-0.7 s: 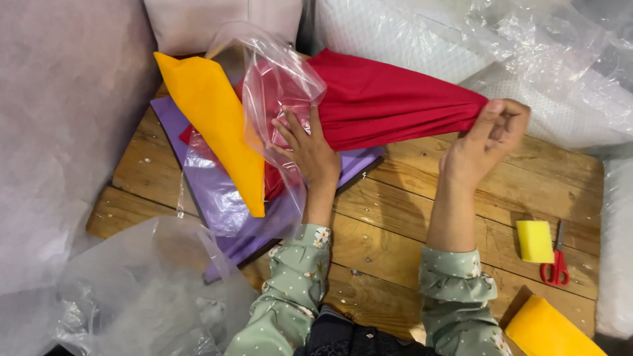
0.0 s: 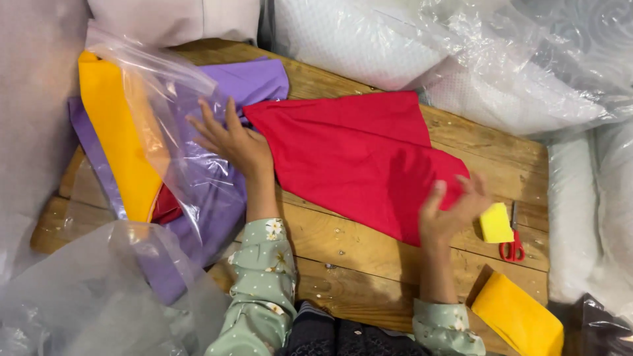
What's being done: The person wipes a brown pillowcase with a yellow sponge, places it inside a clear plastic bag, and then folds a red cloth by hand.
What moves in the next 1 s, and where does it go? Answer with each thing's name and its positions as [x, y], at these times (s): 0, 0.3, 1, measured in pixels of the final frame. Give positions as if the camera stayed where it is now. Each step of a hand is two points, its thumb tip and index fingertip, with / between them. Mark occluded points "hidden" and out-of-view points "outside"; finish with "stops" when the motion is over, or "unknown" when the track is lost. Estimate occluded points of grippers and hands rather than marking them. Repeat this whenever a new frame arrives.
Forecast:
red cloth: [356, 158] [375, 160] [401, 170]
clear plastic bag: [173, 129] [201, 128] [201, 128]
left hand: [245, 132]/[231, 102] [289, 126]/[253, 109] [337, 145]/[342, 147]
right hand: [441, 181]/[458, 178] [364, 199]/[368, 171] [396, 185]/[402, 168]

